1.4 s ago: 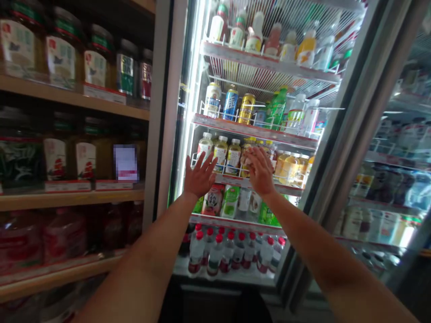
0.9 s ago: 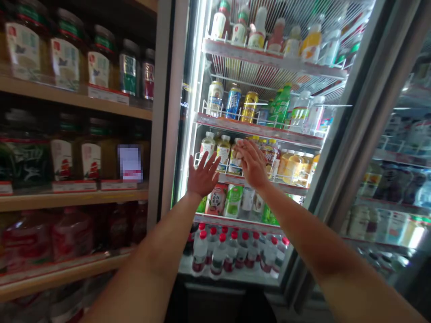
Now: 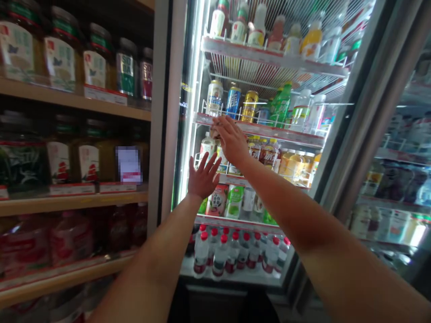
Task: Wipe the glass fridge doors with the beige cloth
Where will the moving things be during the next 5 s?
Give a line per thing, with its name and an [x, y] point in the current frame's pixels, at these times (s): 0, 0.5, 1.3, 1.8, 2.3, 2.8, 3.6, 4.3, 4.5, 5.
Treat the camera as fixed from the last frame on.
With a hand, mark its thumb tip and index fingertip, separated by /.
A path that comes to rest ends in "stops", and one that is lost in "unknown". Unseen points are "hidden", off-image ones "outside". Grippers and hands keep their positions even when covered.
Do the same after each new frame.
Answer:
beige cloth: [219, 131] [225, 119] [250, 118] [286, 119] [305, 129] [304, 146] [308, 121] [274, 117] [265, 114] [243, 121]
right hand: [223, 138]/[210, 126] [227, 128]/[215, 114] [252, 129]/[244, 111] [282, 132]/[279, 116] [304, 140]/[302, 123] [303, 152]/[301, 137] [305, 134]/[305, 117] [272, 126]/[268, 110] [263, 121]/[260, 104] [242, 127]/[238, 108]

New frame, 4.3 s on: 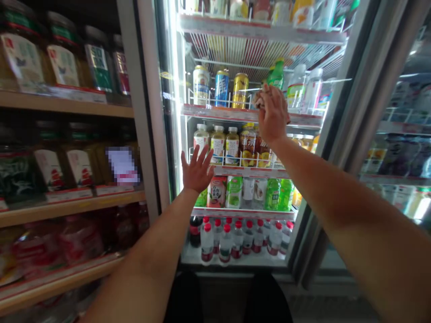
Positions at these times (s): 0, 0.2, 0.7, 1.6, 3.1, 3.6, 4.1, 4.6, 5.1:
beige cloth: [265, 100] [255, 97] [231, 107] [203, 131] [236, 127] [247, 130] [255, 133] [264, 135] [274, 136]
right hand: [263, 110]/[258, 92] [253, 105]/[248, 86] [231, 114]/[224, 93] [205, 136]/[191, 126] [235, 136]/[226, 123] [247, 139]/[238, 126] [255, 136]/[246, 123] [265, 139]/[256, 126] [271, 138]/[264, 124]

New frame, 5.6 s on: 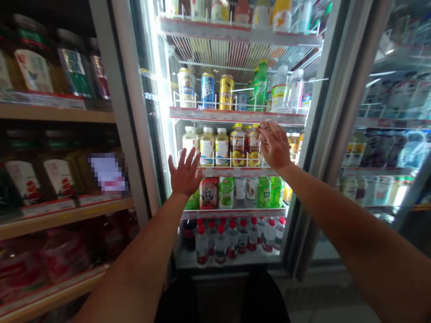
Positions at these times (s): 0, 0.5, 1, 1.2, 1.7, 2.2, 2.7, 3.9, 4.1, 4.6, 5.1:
beige cloth: [266, 136] [272, 141] [270, 147] [264, 159] [244, 163] [228, 156] [215, 153] [222, 184] [232, 185] [251, 189] [267, 193]
right hand: [264, 141]/[258, 127] [269, 148]/[266, 135] [269, 156]/[264, 142] [261, 165]/[256, 152] [243, 166]/[236, 155] [228, 161]/[218, 151] [216, 161]/[206, 152] [224, 190]/[214, 183] [232, 190]/[222, 182] [253, 191]/[245, 181] [271, 196]/[263, 186]

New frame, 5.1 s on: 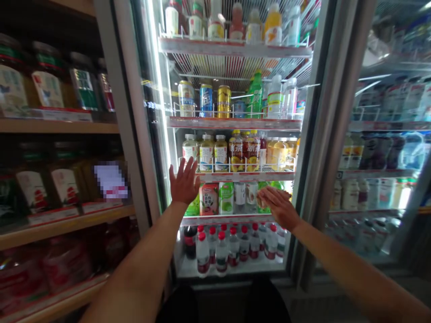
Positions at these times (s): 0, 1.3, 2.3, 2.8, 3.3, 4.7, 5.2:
beige cloth: [266, 197] [271, 198] [254, 221] [223, 217] [204, 212] [237, 223] [240, 231]
left hand: [199, 176]/[197, 160] [198, 175]/[197, 159] [191, 208]/[194, 195] [184, 224]/[192, 211] [180, 227]/[187, 213] [205, 233]/[213, 216] [214, 231]/[222, 214]
right hand: [270, 200]/[261, 190] [271, 205]/[268, 193] [257, 222]/[251, 212] [227, 221]/[214, 211] [207, 220]/[195, 210] [238, 229]/[227, 222] [244, 234]/[232, 226]

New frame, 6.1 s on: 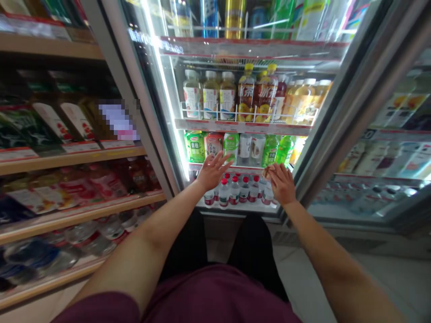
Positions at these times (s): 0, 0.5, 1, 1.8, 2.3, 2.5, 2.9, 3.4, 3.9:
beige cloth: [273, 174] [288, 161] [287, 141] [233, 151] [220, 141] [216, 140] [204, 131] [201, 125] [211, 129]
left hand: [221, 173]/[232, 162] [222, 166]/[233, 157] [217, 157]/[225, 145] [197, 159]/[203, 145] [190, 162]/[197, 149] [187, 163]/[193, 151] [183, 157]/[186, 143] [182, 157]/[181, 140] [191, 150]/[192, 133]
right hand: [274, 176]/[268, 167] [287, 165]/[287, 152] [284, 149]/[287, 133] [232, 155]/[223, 144] [222, 147]/[211, 136] [216, 146]/[206, 135] [206, 140]/[194, 128] [202, 135]/[190, 123] [211, 134]/[199, 123]

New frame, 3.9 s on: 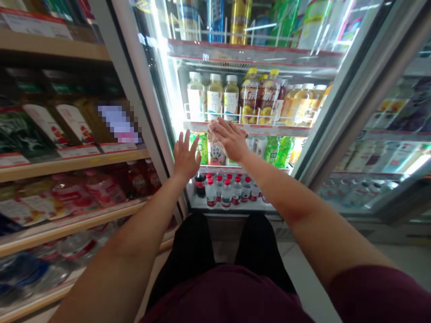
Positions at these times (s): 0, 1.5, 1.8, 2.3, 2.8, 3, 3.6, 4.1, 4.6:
beige cloth: [219, 131] [291, 129] [293, 137] [305, 115] [292, 101] [285, 92] [251, 110] [234, 111] [224, 110]
left hand: [198, 152]/[199, 135] [208, 112]/[201, 92] [208, 114]/[201, 94] [208, 115]/[201, 95] stops
right hand: [219, 136]/[207, 125] [291, 139]/[288, 123] [293, 143]/[292, 128] [303, 124]/[305, 105] [289, 115]/[291, 95] [282, 107]/[282, 84] [254, 119]/[246, 99] [237, 118]/[227, 98] [227, 119]/[213, 102]

